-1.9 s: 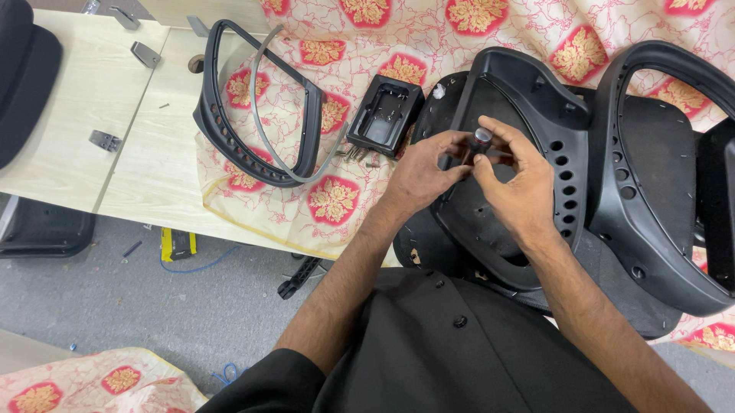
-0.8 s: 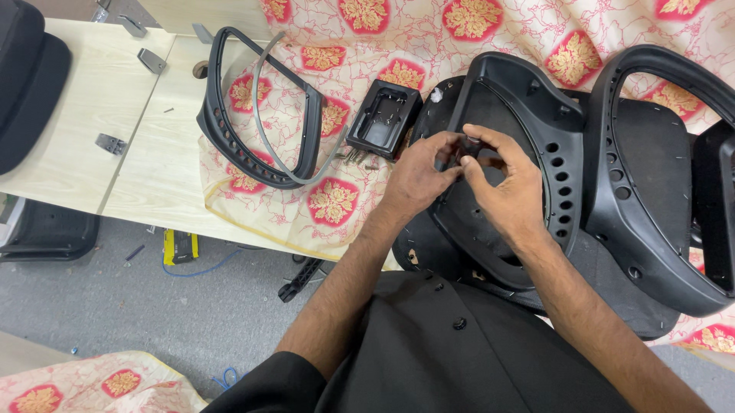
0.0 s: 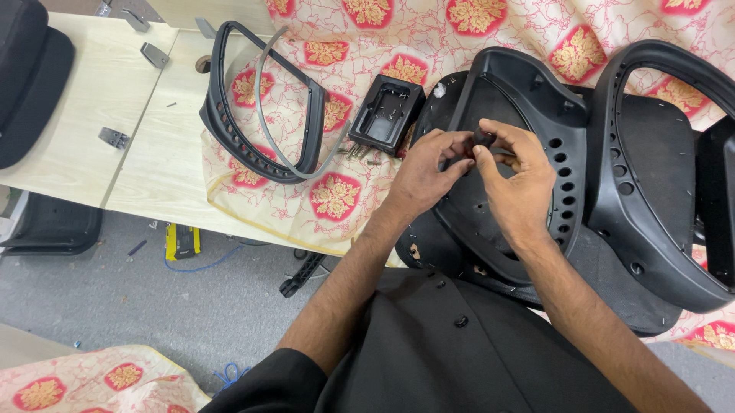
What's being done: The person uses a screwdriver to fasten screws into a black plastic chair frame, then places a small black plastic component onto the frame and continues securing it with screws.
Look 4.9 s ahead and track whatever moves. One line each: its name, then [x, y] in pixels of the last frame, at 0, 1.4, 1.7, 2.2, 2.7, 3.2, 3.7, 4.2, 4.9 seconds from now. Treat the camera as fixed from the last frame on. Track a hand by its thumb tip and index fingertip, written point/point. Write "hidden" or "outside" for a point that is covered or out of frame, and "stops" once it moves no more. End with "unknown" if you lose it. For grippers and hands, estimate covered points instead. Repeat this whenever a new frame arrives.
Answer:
screwdriver with dark red handle and metal cap: [478, 145] [470, 155] stops
right hand: [478, 152]/[485, 124] [459, 164]/[472, 136] [472, 160]/[473, 130] [475, 159]/[478, 133] [464, 162]/[474, 136] [464, 160]/[475, 135] [462, 160]/[471, 137] [462, 164]/[469, 135] [470, 162]/[473, 126]

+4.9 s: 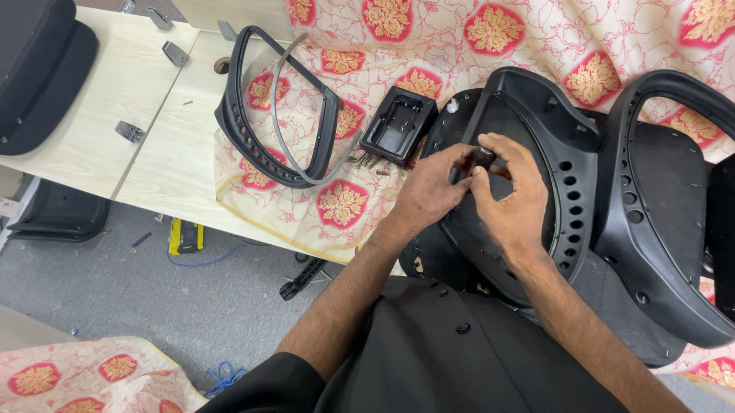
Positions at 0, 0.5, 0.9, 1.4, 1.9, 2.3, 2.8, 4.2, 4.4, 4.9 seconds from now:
left hand: [480, 178]/[481, 151] [479, 179]/[480, 154] [477, 182]/[481, 150] [478, 180]/[478, 144] [475, 178]/[475, 147] [478, 179]/[467, 157] [476, 175]/[470, 155] [477, 175]/[475, 153] stops

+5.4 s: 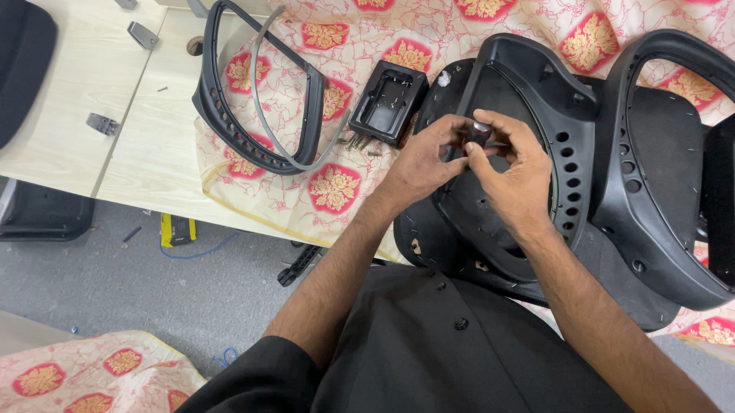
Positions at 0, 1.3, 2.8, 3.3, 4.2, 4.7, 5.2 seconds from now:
left hand: [475, 160]/[475, 127] [473, 161]/[471, 137] [477, 162]/[473, 141] [478, 163]/[477, 139] [481, 162]/[481, 136] [477, 163]/[476, 139] [480, 164]/[476, 144]

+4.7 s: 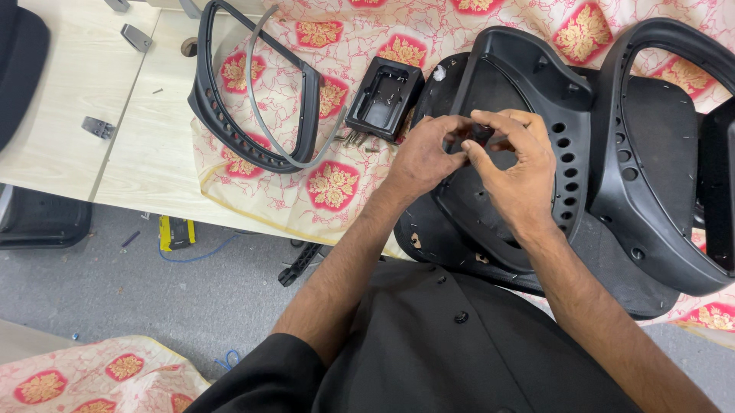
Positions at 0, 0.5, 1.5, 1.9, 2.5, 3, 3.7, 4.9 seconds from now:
screwdriver with dark red handle and metal cap: [478, 135] [480, 136] [475, 133] [476, 133] [470, 135] [477, 144] [465, 156] [468, 155]
left hand: [474, 154]/[473, 130] [478, 156]/[474, 135] [478, 151]/[464, 132] [480, 152]/[481, 122] [471, 162]/[479, 130] [465, 180]/[463, 157] [454, 180]/[456, 161] [458, 181]/[460, 154]
right hand: [472, 148]/[480, 117] [473, 148]/[482, 116] [469, 149]/[481, 117] [485, 147]/[484, 117] [467, 148]/[481, 113] [467, 149]/[485, 147] [472, 156]/[465, 153] [481, 160]/[471, 156]

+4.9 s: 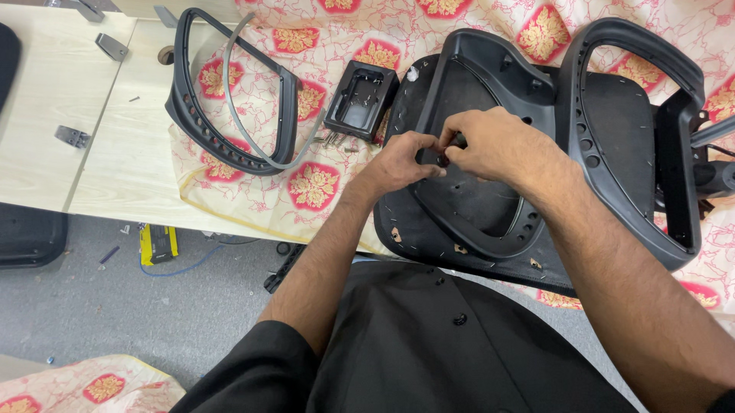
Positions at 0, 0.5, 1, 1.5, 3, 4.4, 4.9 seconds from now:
left hand: [442, 176]/[443, 150] [446, 178]/[450, 158] [444, 179]/[444, 163] [444, 180]/[449, 161] [454, 177]/[451, 164] stops
right hand: [463, 154]/[453, 151] [454, 142]/[467, 154] [448, 146]/[469, 158] [444, 160]/[472, 170] [448, 166]/[447, 145] [447, 146]/[474, 159] [441, 149]/[473, 166]

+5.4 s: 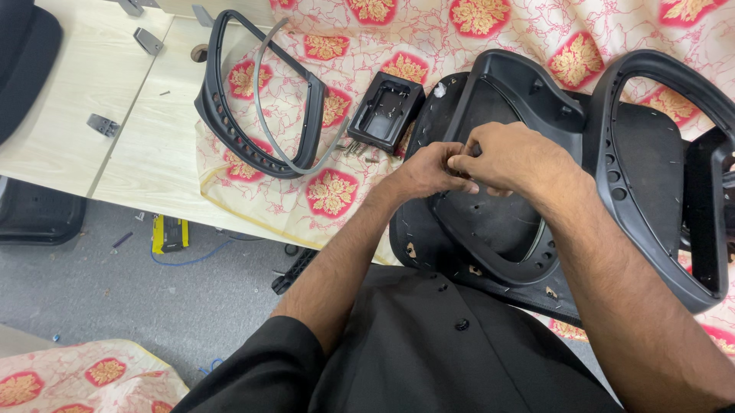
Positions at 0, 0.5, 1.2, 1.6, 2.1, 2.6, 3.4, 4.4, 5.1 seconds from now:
screwdriver with dark red handle and metal cap: [465, 163] [465, 159] [471, 161] [479, 150] [474, 146] [479, 146] [483, 136] [482, 142] [488, 141]
left hand: [475, 193]/[475, 173] [476, 191]/[479, 174] [476, 189]/[476, 171] [477, 189]/[473, 167] [472, 179]/[474, 158] [473, 180]/[476, 162] [476, 164]/[483, 124] [479, 165]/[498, 117] [477, 169]/[499, 118]
right hand: [464, 166]/[481, 170] [463, 156]/[484, 170] [480, 162]/[486, 159] [468, 155]/[478, 147] [464, 155]/[477, 126] [466, 153]/[481, 127] [482, 151]/[494, 114] [482, 148]/[503, 121] [473, 149]/[491, 125]

